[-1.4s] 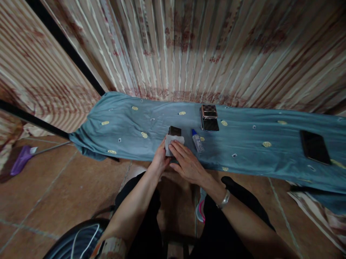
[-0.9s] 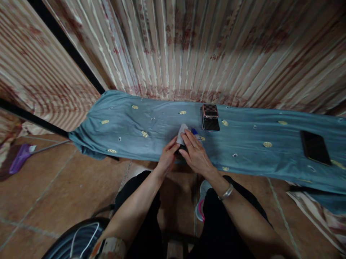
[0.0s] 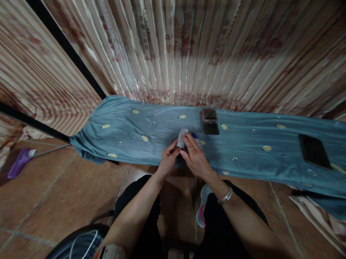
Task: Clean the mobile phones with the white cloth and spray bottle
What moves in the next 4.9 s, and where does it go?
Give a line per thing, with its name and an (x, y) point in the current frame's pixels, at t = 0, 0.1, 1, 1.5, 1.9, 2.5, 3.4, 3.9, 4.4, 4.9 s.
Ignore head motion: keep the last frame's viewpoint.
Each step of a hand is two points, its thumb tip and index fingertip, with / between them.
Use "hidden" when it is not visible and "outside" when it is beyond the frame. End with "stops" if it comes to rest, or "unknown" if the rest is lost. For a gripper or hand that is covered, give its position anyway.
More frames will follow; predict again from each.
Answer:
small black mobile phone: (182, 149) (182, 148) (180, 150) (182, 146) (181, 145) (182, 145) (176, 146) (174, 146) (173, 145) (172, 145)
white cloth: (183, 138) (184, 139) (186, 139) (191, 141) (190, 143) (190, 143) (188, 151) (184, 154) (180, 158) (182, 152)
left hand: (184, 149)/(183, 141) (184, 150)/(183, 142) (180, 148)/(181, 141) (182, 147)/(181, 140) (180, 145)/(181, 141) (181, 146)/(180, 142) (172, 142)/(176, 142) (173, 143)/(170, 140) (175, 145)/(165, 138) (174, 144)/(164, 138)
right hand: (182, 151)/(181, 136) (184, 148)/(184, 134) (188, 144)/(184, 134) (191, 140)/(186, 139) (190, 142)/(186, 143) (190, 142)/(188, 145) (187, 148)/(186, 149) (183, 150)/(182, 152) (178, 153)/(177, 154) (184, 148)/(183, 151)

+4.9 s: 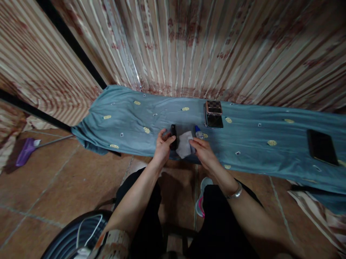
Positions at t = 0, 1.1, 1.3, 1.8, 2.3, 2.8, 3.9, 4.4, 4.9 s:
small black mobile phone: (174, 137) (175, 138) (174, 137) (173, 137) (171, 138) (173, 140) (181, 147) (177, 147) (172, 146)
white cloth: (184, 145) (174, 143) (174, 146) (172, 149) (176, 148) (188, 140) (188, 135) (180, 134) (176, 135)
left hand: (176, 136)/(166, 130) (172, 132)/(175, 135) (172, 133)/(173, 135) (171, 136)/(175, 133) (168, 134)/(173, 131) (169, 135)/(175, 131) (179, 139)/(182, 139) (174, 136)/(179, 138) (170, 134)/(174, 133)
right hand: (186, 140)/(185, 143) (181, 152)/(171, 143) (181, 155)/(170, 147) (179, 158)/(166, 152) (184, 156)/(173, 153) (197, 142)/(190, 136) (189, 137)/(183, 135) (180, 144)/(180, 130) (170, 153)/(171, 135)

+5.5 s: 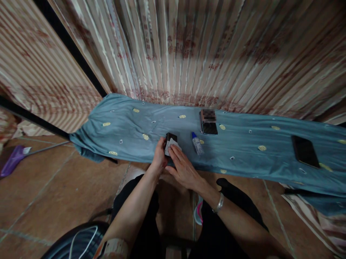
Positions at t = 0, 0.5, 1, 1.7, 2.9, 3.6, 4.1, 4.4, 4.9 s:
small black mobile phone: (171, 141) (171, 140) (171, 149) (167, 148) (169, 147) (175, 151) (175, 148) (172, 146) (167, 142)
white cloth: (171, 147) (172, 142) (172, 138) (171, 140) (172, 139) (177, 140) (180, 143) (179, 142) (172, 150)
left hand: (164, 135)/(169, 139) (164, 135)/(174, 137) (166, 139)/(175, 138) (157, 135)/(170, 136) (164, 137)/(173, 137) (174, 140)/(178, 142) (174, 140)/(177, 141) (172, 139)/(172, 138) (165, 136)/(165, 137)
right hand: (166, 167)/(167, 148) (169, 159)/(169, 142) (171, 149)/(171, 135) (167, 154)/(169, 138) (169, 153)/(167, 141) (180, 142)/(174, 137) (182, 140)/(177, 137) (178, 142)/(178, 135) (173, 151)/(171, 142)

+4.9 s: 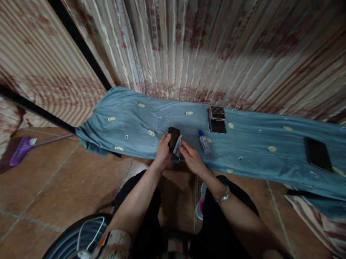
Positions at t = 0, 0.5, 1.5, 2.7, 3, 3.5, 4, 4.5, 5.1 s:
small black mobile phone: (174, 139) (172, 140) (176, 138) (180, 148) (176, 145) (178, 145) (182, 142) (180, 144) (180, 145)
white cloth: (178, 147) (176, 152) (174, 148) (184, 141) (179, 144) (188, 139) (190, 139) (192, 141) (184, 143)
left hand: (172, 133)/(171, 133) (169, 135)/(175, 134) (174, 137)/(173, 137) (178, 139)/(180, 140) (175, 138)/(175, 139) (176, 138)/(178, 138) (179, 136)/(179, 135) (177, 137)/(176, 136) (183, 142)/(183, 143)
right hand: (179, 149)/(177, 139) (179, 153)/(176, 143) (178, 151)/(174, 142) (188, 141)/(183, 135) (183, 146)/(177, 141) (189, 139)/(185, 137) unknown

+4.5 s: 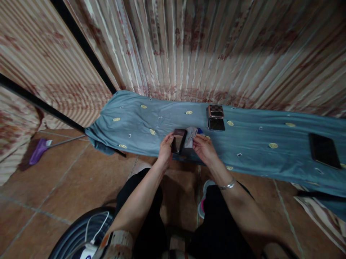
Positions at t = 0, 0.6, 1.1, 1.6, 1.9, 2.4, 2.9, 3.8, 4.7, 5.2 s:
small black mobile phone: (179, 141) (179, 142) (182, 142) (187, 146) (186, 145) (186, 144) (186, 145) (184, 141) (176, 137) (177, 136)
white cloth: (190, 137) (182, 140) (184, 138) (192, 138) (188, 139) (190, 135) (187, 137) (186, 140) (184, 148) (183, 149)
left hand: (176, 135)/(175, 134) (181, 138)/(181, 140) (185, 140)/(185, 136) (190, 145)/(190, 139) (187, 143)/(188, 142) (188, 143)/(188, 140) (189, 143)/(188, 144) (188, 141)/(186, 145) (175, 135)/(179, 136) (177, 134)/(180, 136)
right hand: (190, 137)/(193, 134) (183, 141)/(180, 137) (186, 142)/(184, 129) (190, 134)/(184, 132) (188, 139)/(184, 129) (187, 138)/(182, 131) (188, 142)/(184, 129) (186, 145)/(184, 131) (185, 147)/(180, 140) (185, 148)/(180, 140)

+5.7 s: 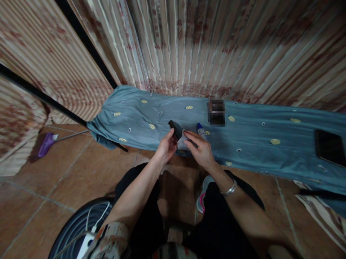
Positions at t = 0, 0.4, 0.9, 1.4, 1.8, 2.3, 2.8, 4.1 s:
small black mobile phone: (176, 130) (177, 130) (184, 136) (191, 142) (191, 144) (191, 146) (191, 145) (186, 140)
white cloth: (183, 142) (185, 145) (192, 141) (197, 137) (197, 135) (197, 137) (198, 137) (192, 141)
left hand: (175, 128)/(180, 130) (175, 128)/(179, 130) (186, 136)/(186, 133) (192, 143)/(192, 136) (192, 144)/(193, 137) (194, 145)/(193, 139) (193, 145)/(193, 138) (187, 138)/(188, 135)
right hand: (184, 141)/(180, 133) (186, 139)/(183, 134) (190, 135)/(188, 132) (196, 132)/(194, 129) (197, 133)/(192, 132) (198, 134)/(192, 132) (198, 131)/(193, 132) (190, 135)/(188, 136)

